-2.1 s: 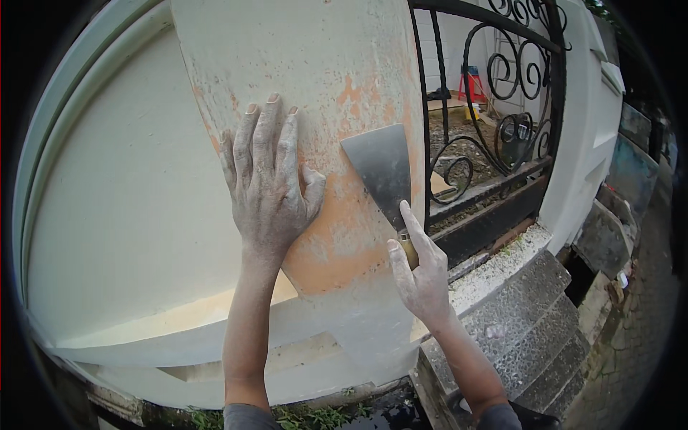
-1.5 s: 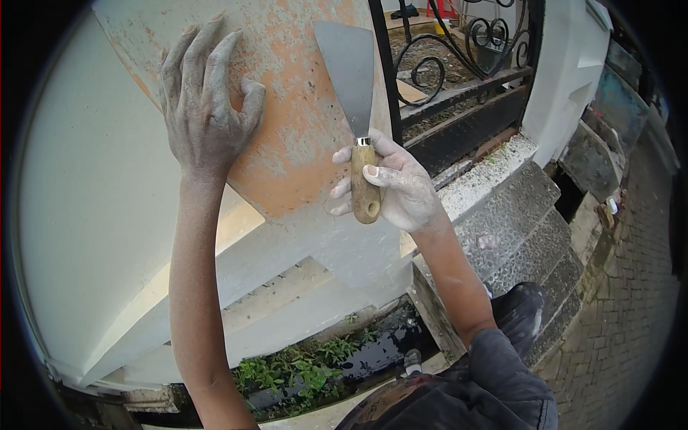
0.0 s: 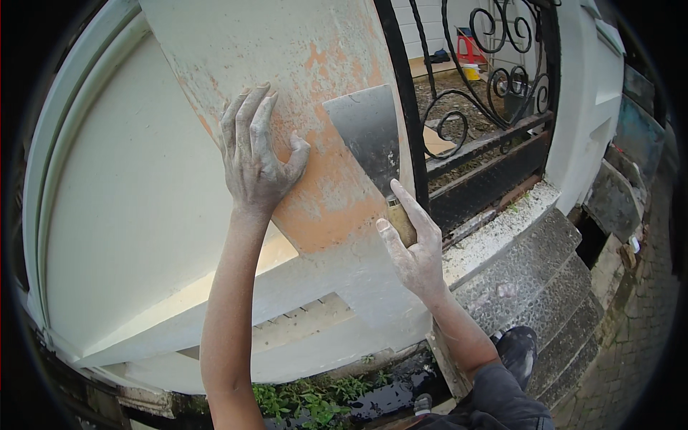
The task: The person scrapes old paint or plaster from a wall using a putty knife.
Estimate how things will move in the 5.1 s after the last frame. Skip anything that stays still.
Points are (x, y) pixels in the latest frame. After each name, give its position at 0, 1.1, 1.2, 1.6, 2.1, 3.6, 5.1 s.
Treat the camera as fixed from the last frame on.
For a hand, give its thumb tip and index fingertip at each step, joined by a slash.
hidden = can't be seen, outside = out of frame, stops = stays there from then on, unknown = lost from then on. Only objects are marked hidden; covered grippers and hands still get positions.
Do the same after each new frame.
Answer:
putty knife with wooden handle: (382, 172) (374, 153) (378, 155) (378, 147) (374, 144) (376, 148) (380, 142)
left hand: (287, 135)/(277, 93) (350, 158)/(331, 121) (354, 162)/(335, 123) (354, 157)/(334, 115) (341, 146)/(328, 114) (334, 156)/(335, 106) (347, 162)/(346, 105)
right hand: (381, 225)/(392, 183) (385, 197)/(392, 156) (385, 199)/(392, 157) (385, 197)/(396, 153) (379, 193)/(392, 149) (381, 191)/(394, 150) (390, 186)/(399, 143)

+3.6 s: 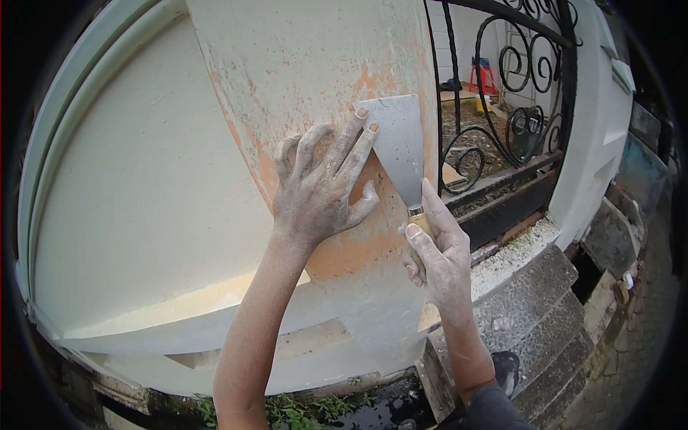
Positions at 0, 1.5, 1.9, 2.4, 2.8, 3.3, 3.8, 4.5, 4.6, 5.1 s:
putty knife with wooden handle: (406, 183) (411, 178) (409, 179) (404, 187) (401, 178) (404, 193) (397, 177) (403, 190) (401, 179) (404, 202)
left hand: (360, 185)/(370, 133) (372, 192)/(382, 134) (369, 189)/(380, 139) (360, 187)/(371, 148) (359, 179)/(367, 148) (357, 185)/(367, 147) (352, 181)/(366, 145) (353, 183)/(366, 156) (352, 178)/(363, 150) (352, 186)/(363, 167)
right hand: (409, 229)/(422, 187) (418, 225)/(429, 180) (414, 225)/(426, 179) (407, 235)/(419, 191) (404, 227)/(418, 183) (408, 239)/(420, 195) (399, 227)/(414, 182) (403, 238)/(417, 192) (407, 228)/(418, 183) (405, 248)/(419, 205)

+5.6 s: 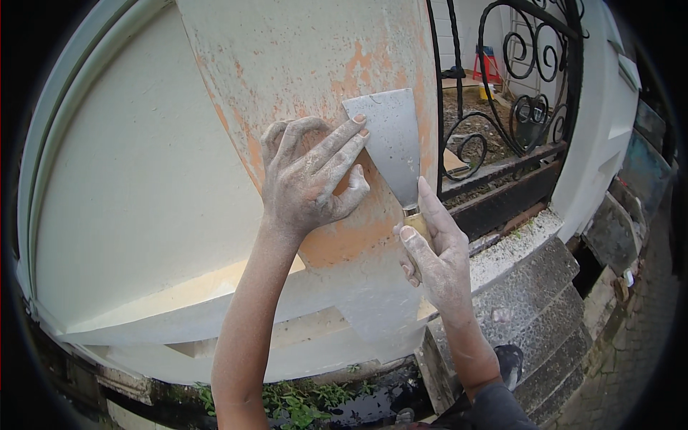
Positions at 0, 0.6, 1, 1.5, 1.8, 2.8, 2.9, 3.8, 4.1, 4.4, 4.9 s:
putty knife with wooden handle: (402, 180) (403, 185) (401, 176) (403, 184) (405, 184) (408, 172) (410, 173) (409, 161) (413, 164) (412, 158) (405, 158)
left hand: (347, 169)/(361, 144) (350, 173)/(365, 147) (349, 166)/(360, 137) (349, 175)/(365, 144) (353, 176)/(367, 141) (360, 182)/(371, 132) (352, 185)/(371, 134) (367, 183)/(377, 126) (367, 185)/(380, 123) (360, 184)/(378, 121) (359, 168)/(367, 126)
right hand: (404, 232)/(418, 184) (416, 231)/(420, 181) (410, 221)/(422, 170) (414, 231)/(421, 181) (414, 232)/(422, 182) (418, 214)/(428, 171) (419, 218)/(428, 174) (419, 203)/(430, 157) (423, 205)/(430, 160) (423, 202)/(430, 156) (415, 203)/(421, 154)

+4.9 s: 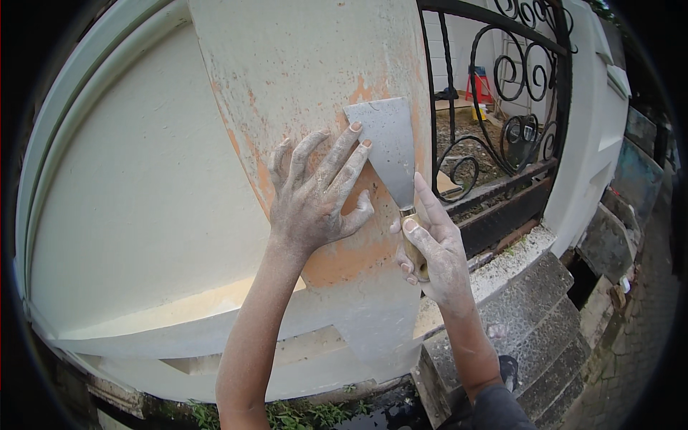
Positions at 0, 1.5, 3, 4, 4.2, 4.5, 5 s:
putty knife with wooden handle: (400, 183) (397, 179) (401, 180) (397, 187) (402, 183) (403, 188) (391, 170)
left hand: (357, 193)/(365, 153) (357, 190)/(362, 140) (364, 195)/(368, 138) (351, 190)/(363, 141) (355, 194)/(367, 142) (355, 196)/(369, 142) (350, 184)/(358, 133)
right hand: (410, 225)/(415, 179) (408, 218)/(415, 173) (412, 215)/(420, 174) (406, 226)/(416, 182) (411, 222)/(421, 178) (411, 223)/(421, 181) (403, 212)/(413, 170)

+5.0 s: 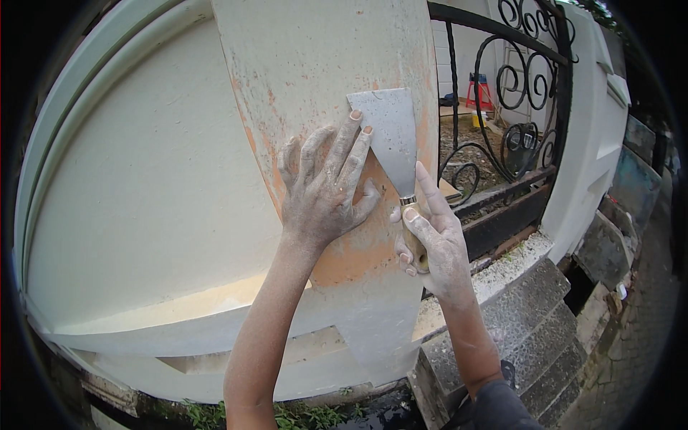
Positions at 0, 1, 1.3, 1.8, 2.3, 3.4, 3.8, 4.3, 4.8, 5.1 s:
putty knife with wooden handle: (400, 173) (409, 182) (410, 188) (409, 184) (406, 198) (403, 169) (406, 181) (404, 174) (404, 174) (408, 189)
left hand: (359, 186)/(369, 136) (366, 200)/(378, 143) (365, 207)/(382, 156) (369, 201)/(377, 159) (364, 197)/(373, 159) (370, 196)/(379, 139) (367, 196)/(380, 146) (364, 194)/(376, 145) (370, 196)/(377, 142) (368, 202)/(383, 158)
right hand: (411, 214)/(420, 174) (418, 217)/(425, 178) (419, 225)/(427, 185) (417, 224)/(425, 185) (413, 232)/(422, 192) (413, 212)/(421, 168) (415, 217)/(423, 174) (412, 213)/(422, 173) (414, 213)/(421, 171) (416, 225)/(423, 184)

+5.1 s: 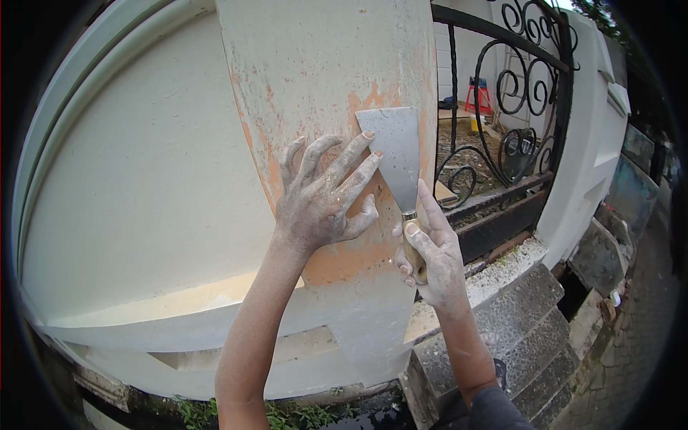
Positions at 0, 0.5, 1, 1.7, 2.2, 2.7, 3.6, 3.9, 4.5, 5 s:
putty knife with wooden handle: (403, 189) (404, 190) (405, 179) (406, 188) (403, 174) (405, 178) (408, 178) (405, 176) (404, 182) (401, 168)
left hand: (362, 201)/(379, 157) (357, 198)/(376, 152) (361, 199)/(377, 148) (356, 200)/(375, 146) (357, 198)/(374, 140) (366, 200)/(376, 143) (364, 199)/(381, 142) (365, 196)/(378, 142) (363, 192)/(372, 142) (365, 190)/(371, 135)
right hand: (410, 225)/(419, 184) (411, 224)/(420, 184) (411, 219)/(420, 178) (409, 222)/(421, 182) (410, 212)/(421, 174) (411, 216)/(421, 176) (414, 212)/(424, 173) (413, 210)/(422, 171) (410, 216)/(419, 176) (410, 208)/(419, 165)

